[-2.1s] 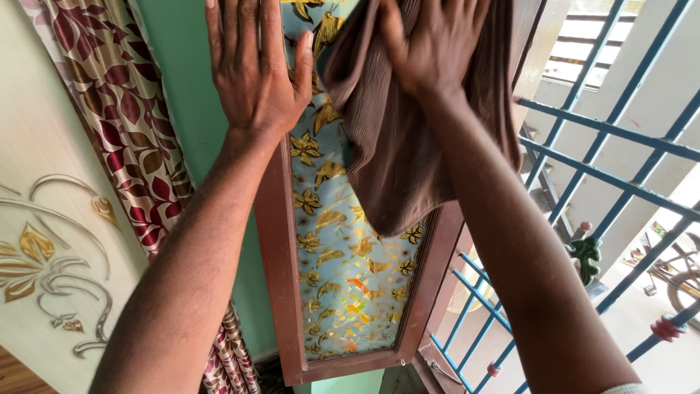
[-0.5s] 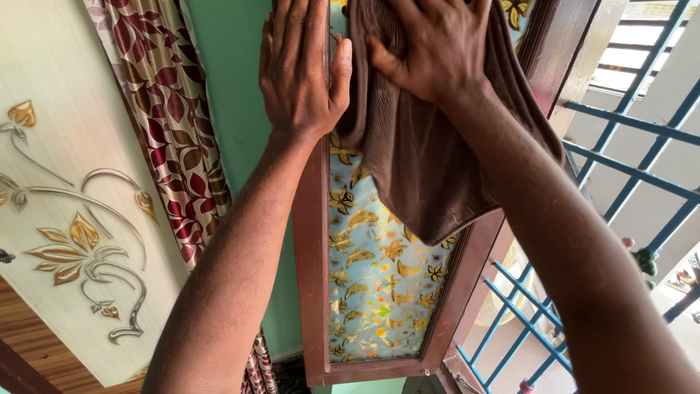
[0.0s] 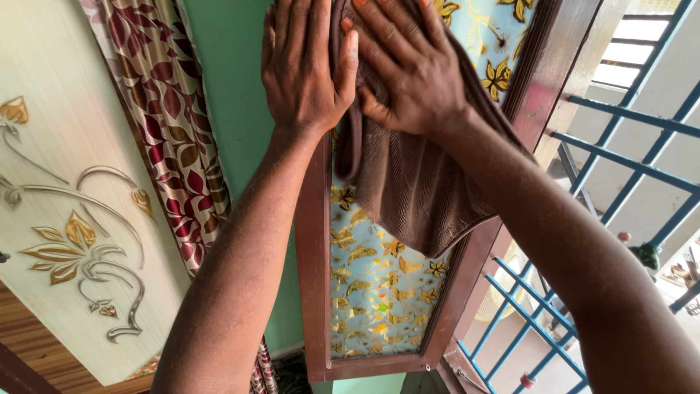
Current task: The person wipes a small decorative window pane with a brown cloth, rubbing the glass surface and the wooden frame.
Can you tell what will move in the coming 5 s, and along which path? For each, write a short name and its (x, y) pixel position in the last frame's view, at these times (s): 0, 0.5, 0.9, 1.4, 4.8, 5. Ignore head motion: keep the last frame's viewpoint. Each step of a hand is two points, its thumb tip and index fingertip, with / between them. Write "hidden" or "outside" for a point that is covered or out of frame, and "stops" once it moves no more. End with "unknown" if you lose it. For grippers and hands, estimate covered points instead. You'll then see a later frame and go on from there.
brown cloth: (418, 126) (412, 108) (414, 125) (458, 127) (387, 139) (390, 141)
left hand: (349, 35)/outside (344, 34)/outside (347, 38)/outside (365, 50)/outside (405, 69)/(385, 12) (458, 74)/(443, 15)
right hand: (355, 86)/(352, 18) (347, 44)/outside (363, 66)/(379, 2) (452, 49)/outside (365, 49)/(400, 11) (373, 50)/(415, 21)

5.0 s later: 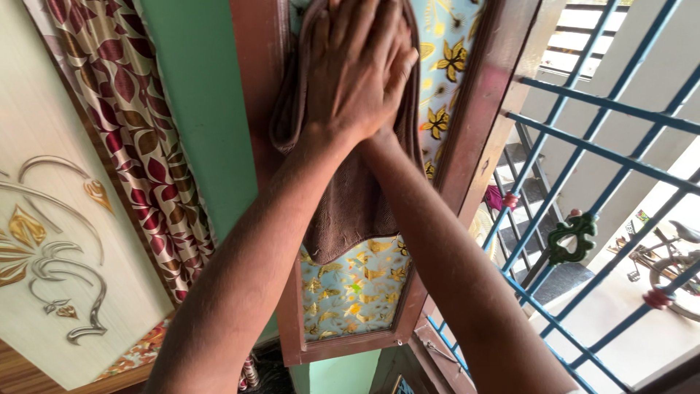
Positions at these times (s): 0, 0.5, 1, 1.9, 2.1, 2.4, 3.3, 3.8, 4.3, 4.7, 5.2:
brown cloth: (350, 120) (360, 121) (370, 113) (410, 132) (408, 151) (392, 197) (394, 184) (403, 190) (411, 145) (398, 201) (351, 141)
left hand: (413, 51)/outside (430, 56)/outside (448, 61)/(433, 11) (472, 76)/(464, 19) (461, 112)/(453, 64) (441, 170)/(442, 127) (428, 156)/(440, 116) (451, 163)/(441, 115) (449, 101)/(458, 62) (445, 187)/(434, 130) (399, 90)/(367, 36)
right hand: (328, 26)/outside (480, 90)/(476, 70) (498, 69)/(501, 40) (494, 74)/(501, 39) (494, 74)/(499, 40) (493, 75)/(498, 39) (494, 71)/(499, 40) (495, 76)/(499, 43) (494, 78)/(496, 46) (492, 74)/(494, 42) (497, 76)/(496, 42)

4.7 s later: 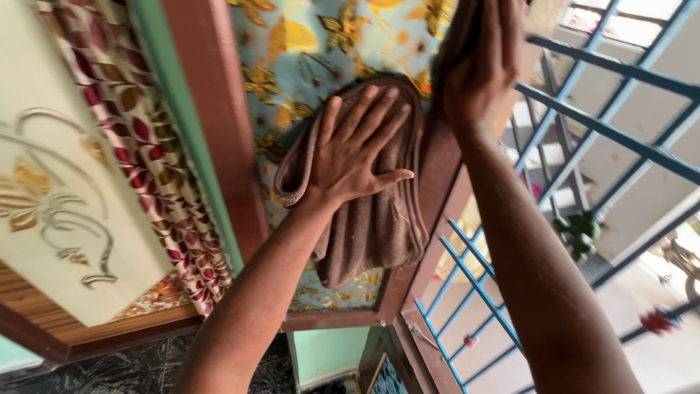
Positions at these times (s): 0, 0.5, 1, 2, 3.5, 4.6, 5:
brown cloth: (359, 181) (310, 110) (317, 169) (389, 159) (375, 176) (313, 180) (280, 120)
left hand: (414, 169)/(407, 102) (363, 53)/outside (357, 126)/(324, 73) (431, 118)/(433, 72) (244, 110)/(214, 62) (233, 114)/(218, 66) (202, 113)/(171, 66)
right hand: (487, 36)/outside (490, 40)/outside (485, 34)/outside (481, 56)/(485, 10) (340, 149)/(356, 99) (268, 161)/(271, 107) (231, 81)/(218, 10)

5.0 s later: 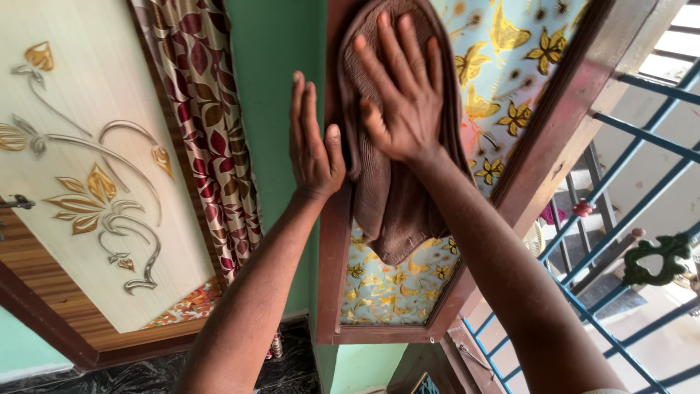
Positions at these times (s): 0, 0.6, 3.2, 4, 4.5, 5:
brown cloth: (399, 134) (405, 155) (458, 52) (439, 87) (426, 111) (429, 85)
left hand: (330, 126)/(308, 85) (360, 144)/(319, 96) (412, 83)/(365, 10) (411, 89)/(372, 16) (414, 95)/(380, 15) (415, 97)/(379, 15)
right hand: (363, 99)/(361, 40) (352, 155)/(331, 116) outside unknown

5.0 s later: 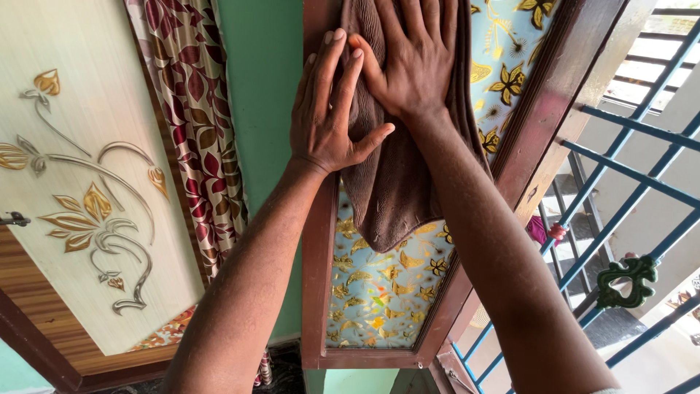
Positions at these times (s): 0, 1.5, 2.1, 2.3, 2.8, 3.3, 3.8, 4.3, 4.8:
brown cloth: (407, 115) (409, 160) (431, 130) (431, 126) (410, 194) (437, 133) (432, 198) (464, 138) (443, 214)
left hand: (393, 125)/(357, 51) (396, 151)/(375, 64) (396, 145)/(373, 62) (394, 135)/(365, 53) (390, 130)/(374, 63) (391, 131)/(376, 62) (387, 120)/(376, 65) (390, 118)/(380, 64) (388, 138)/(376, 87)
right hand: (359, 38)/outside (369, 125)/(381, 73) (397, 91)/(406, 28) (397, 63)/(416, 1) (373, 167)/(373, 121) (409, 69)/(430, 10) (410, 156)/(429, 110) (472, 67)/(523, 25) (438, 179)/(473, 139)

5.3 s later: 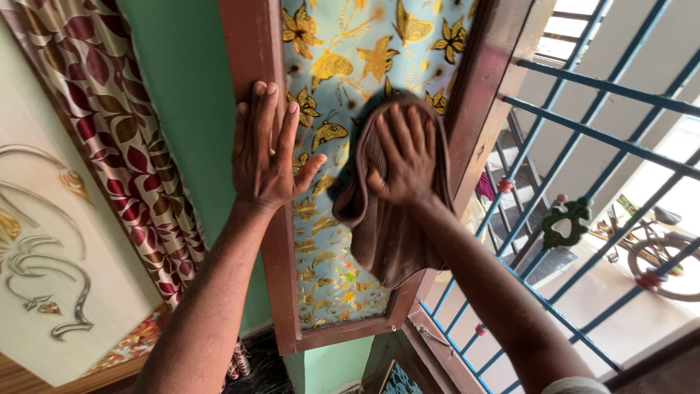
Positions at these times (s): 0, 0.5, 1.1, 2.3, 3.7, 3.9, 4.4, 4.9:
brown cloth: (396, 192) (364, 125) (346, 220) (342, 178) (384, 134) (387, 185) (389, 192) (392, 166)
left hand: (321, 154)/(293, 103) (321, 168)/(279, 104) (323, 170)/(282, 103) (388, 129)/(354, 82) (431, 89)/(438, 44) (427, 148)/(426, 111) (432, 158)/(428, 119) (430, 121)/(438, 81)
right hand: (370, 166)/(380, 117) (342, 75)/(358, 14) (308, 203)/(303, 165) (417, 216)/(403, 200) (473, 94)/(485, 63) (467, 99)/(482, 68) (455, 106)/(474, 78) (461, 112)/(472, 82)

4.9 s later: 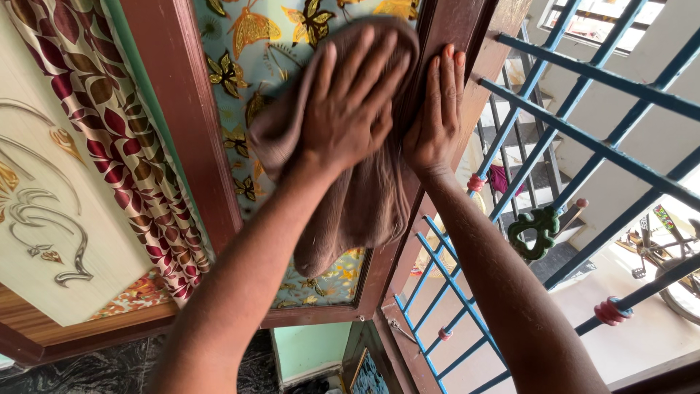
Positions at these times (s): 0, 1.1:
left hand: (390, 100)/(400, 52) (386, 113)/(395, 69)
right hand: (423, 93)/(437, 57) (416, 123)/(423, 91)

